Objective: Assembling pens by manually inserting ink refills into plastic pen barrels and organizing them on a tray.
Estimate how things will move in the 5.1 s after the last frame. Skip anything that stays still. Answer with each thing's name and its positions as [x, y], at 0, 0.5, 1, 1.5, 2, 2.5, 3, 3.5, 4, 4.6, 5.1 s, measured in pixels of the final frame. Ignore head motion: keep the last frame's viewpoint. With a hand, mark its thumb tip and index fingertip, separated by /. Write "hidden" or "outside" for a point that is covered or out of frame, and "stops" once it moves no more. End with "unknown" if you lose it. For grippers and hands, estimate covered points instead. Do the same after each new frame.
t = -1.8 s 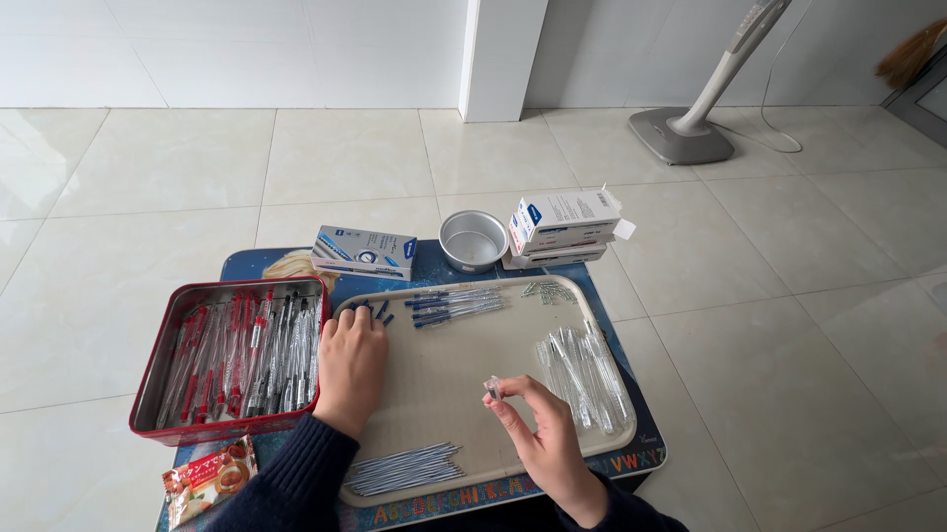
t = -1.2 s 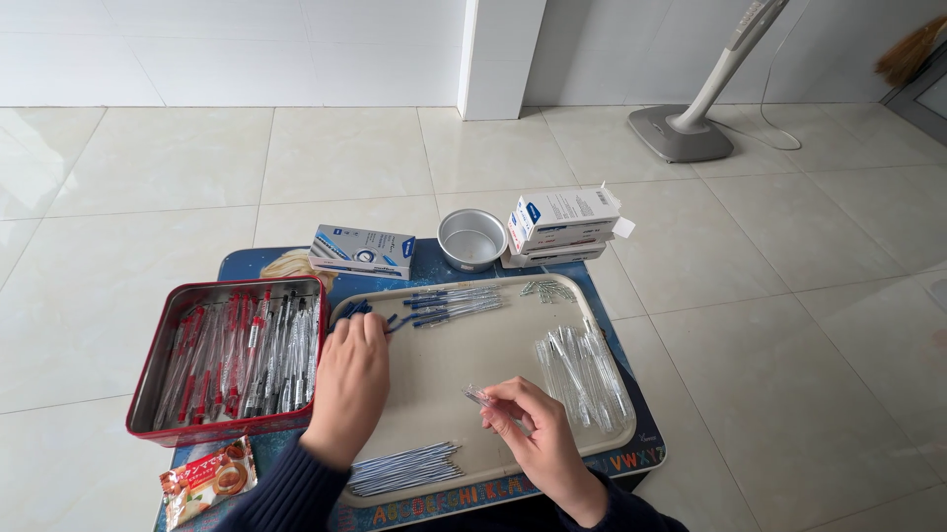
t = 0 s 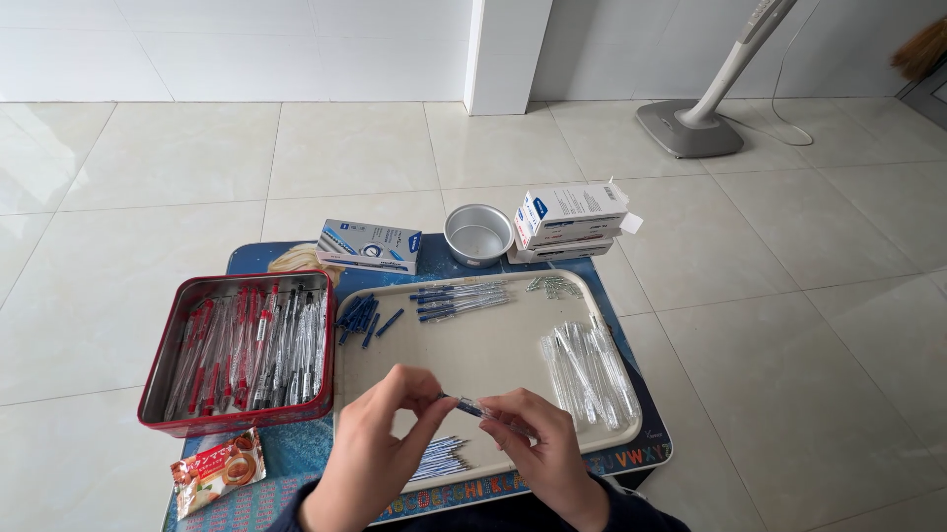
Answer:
clear pen barrel: [496, 415] [490, 412] [485, 415] [479, 415] [470, 356] [463, 313] stops
blue pen clicker: [463, 405] [462, 403] [457, 408] [450, 408] [442, 357] [436, 319] stops
blue ink refill: hidden hidden hidden hidden hidden hidden hidden [416, 419] [422, 437] [428, 443] [469, 445]
left hand: [448, 404]/[435, 401] [427, 407]/[442, 395] [415, 416]/[437, 391] [412, 417]/[436, 396] [415, 338]/[437, 333] [396, 312]/[401, 312] [412, 452]/[403, 447] [403, 428]/[395, 436] [410, 450]/[395, 454] [415, 457]/[403, 458] [460, 474]/[479, 425]
right hand: [484, 426]/[477, 406] [483, 422]/[479, 408] [477, 425]/[473, 412] [475, 427]/[471, 415] [504, 392]/[532, 344] [555, 374]/[593, 332] [537, 385]/[546, 356] [628, 306]/[622, 307] [584, 279]/[574, 285] [576, 287]/[574, 284] [548, 349]/[544, 355]

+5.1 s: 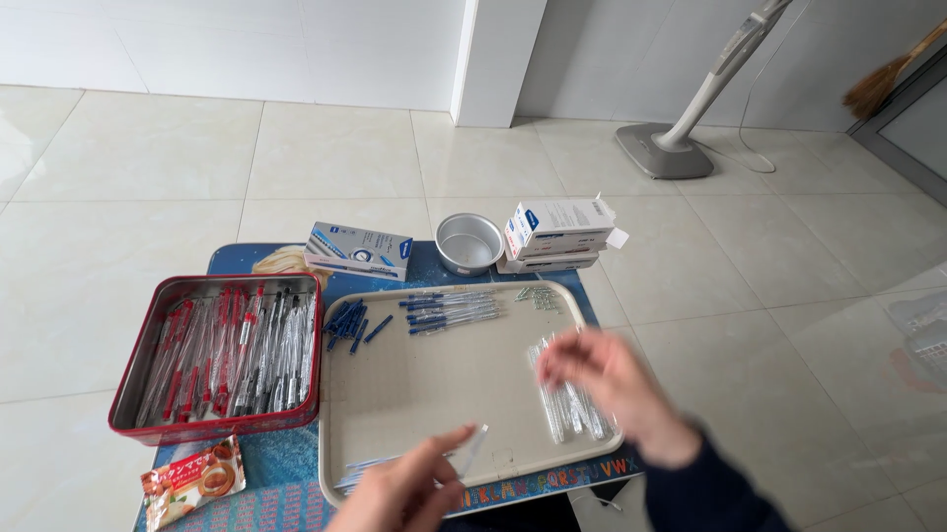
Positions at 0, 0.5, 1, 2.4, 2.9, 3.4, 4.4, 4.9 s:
blue ink refill: [465, 458] [502, 464] [499, 474] [436, 440] [445, 446] hidden hidden hidden
small metal spring: [545, 365] [519, 429] [511, 453] [452, 425] hidden hidden hidden hidden
clear pen barrel: hidden hidden hidden [494, 418] [475, 438] [468, 402] stops
left hand: [456, 487]/[475, 438] [484, 501]/[507, 450] [485, 503]/[506, 456] [419, 464]/[446, 432] [423, 452]/[433, 445] [369, 352]/[370, 349] [402, 422]/[400, 417] [402, 423]/[400, 418]
right hand: [544, 362]/[541, 368] [526, 422]/[517, 418] [515, 451]/[506, 448] [495, 428]/[485, 401] [481, 443]/[465, 416] [470, 408]/[465, 390] stops

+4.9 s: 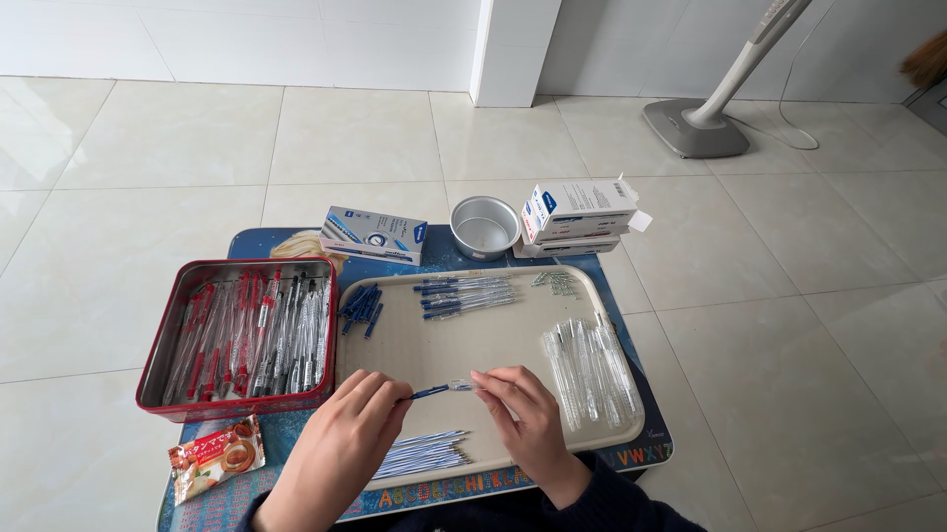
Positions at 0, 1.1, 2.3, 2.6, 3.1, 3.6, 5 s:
clear pen barrel: [479, 386] [466, 417] [465, 419] [474, 415] [473, 415] [463, 410] [465, 310]
blue pen clicker: [429, 392] [436, 424] [435, 426] [443, 425] [442, 424] [432, 415] [439, 316]
left hand: [409, 406]/[408, 400] [420, 407]/[433, 393] [413, 429]/[427, 399] [427, 436]/[433, 404] [428, 434]/[434, 403] [437, 423]/[433, 406] [414, 434]/[409, 441]
right hand: [480, 390]/[472, 373] [464, 422]/[461, 410] [464, 421]/[458, 415] [460, 423]/[464, 403] [459, 423]/[459, 408] [461, 414]/[455, 407] [485, 383]/[482, 372]

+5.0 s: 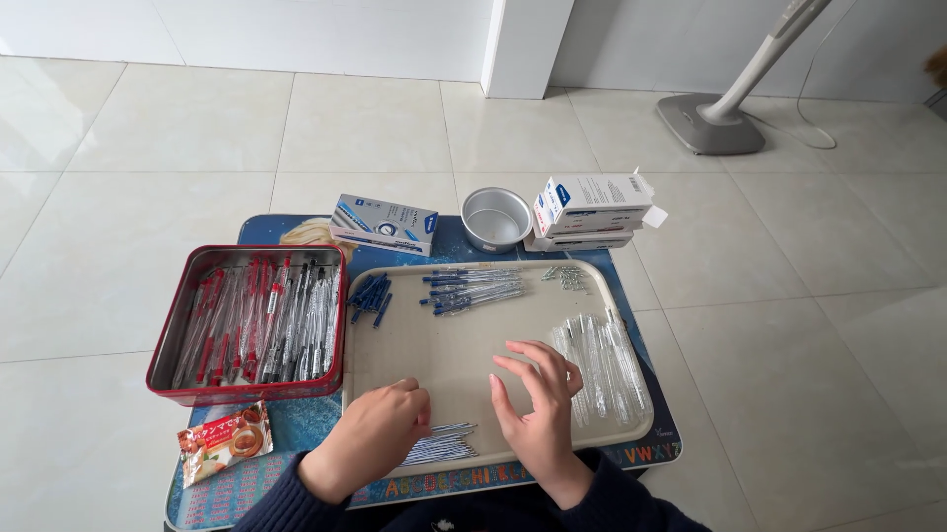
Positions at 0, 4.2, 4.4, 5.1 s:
clear pen barrel: hidden [556, 374] [538, 384] [524, 369]
right hand: [496, 377]/[494, 366] [574, 365]/[562, 362] [521, 399]/[519, 404] [519, 379]/[513, 371]

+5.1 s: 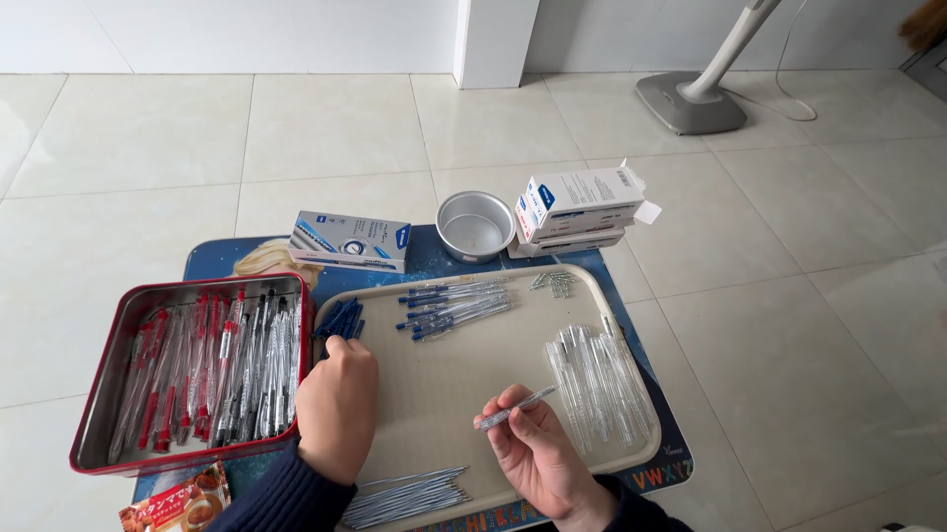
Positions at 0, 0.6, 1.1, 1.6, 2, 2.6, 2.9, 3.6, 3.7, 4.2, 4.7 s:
clear pen barrel: [516, 408] [515, 405] [515, 409] [517, 438] [498, 421] [475, 346] [467, 320] stops
blue pen clicker: hidden [444, 436] [448, 435] [474, 468] [462, 452] hidden hidden [430, 329] stops
left hand: [333, 373]/[349, 375] [415, 455]/[417, 454] [421, 457]/[423, 457] [461, 488]/[464, 443] [467, 479]/[466, 441] [420, 355]/[430, 360] [420, 308]/[415, 312] [414, 478]/[407, 478] [408, 476]/[407, 479] [413, 472]/[407, 470] [421, 459]/[408, 468]
right hand: [512, 414]/[505, 406] [507, 410]/[499, 399] [503, 415]/[496, 405] [493, 459]/[487, 451] [475, 433]/[459, 409] [489, 417]/[478, 379] [488, 415]/[480, 390] [485, 418]/[480, 407] [486, 441]/[479, 432] [590, 291]/[584, 295] [572, 277]/[566, 278]

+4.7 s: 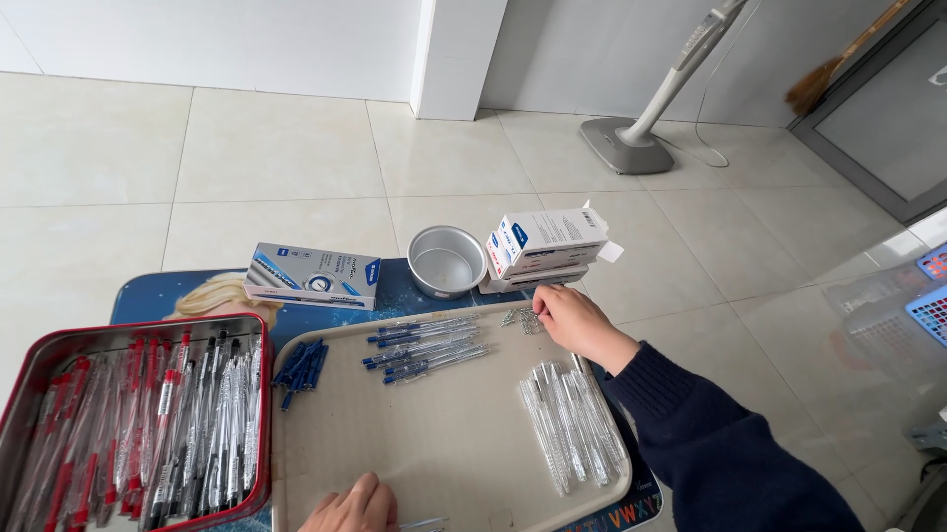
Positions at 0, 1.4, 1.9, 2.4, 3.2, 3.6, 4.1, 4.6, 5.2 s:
blue ink refill: [414, 525] hidden outside outside [456, 527] [450, 527] hidden hidden hidden
small metal spring: hidden [551, 514] outside [506, 529] [477, 510] hidden hidden hidden hidden
clear pen barrel: hidden hidden hidden [611, 421] [518, 488] [494, 504] [480, 468] stops
right hand: [547, 314]/[541, 315] [549, 521]/outside [543, 527]/[534, 507] [600, 416]/[606, 418] [529, 499]/[523, 477] [509, 505]/[495, 490] [486, 478]/[475, 460] [484, 475]/[473, 461] [480, 478]/[465, 461]

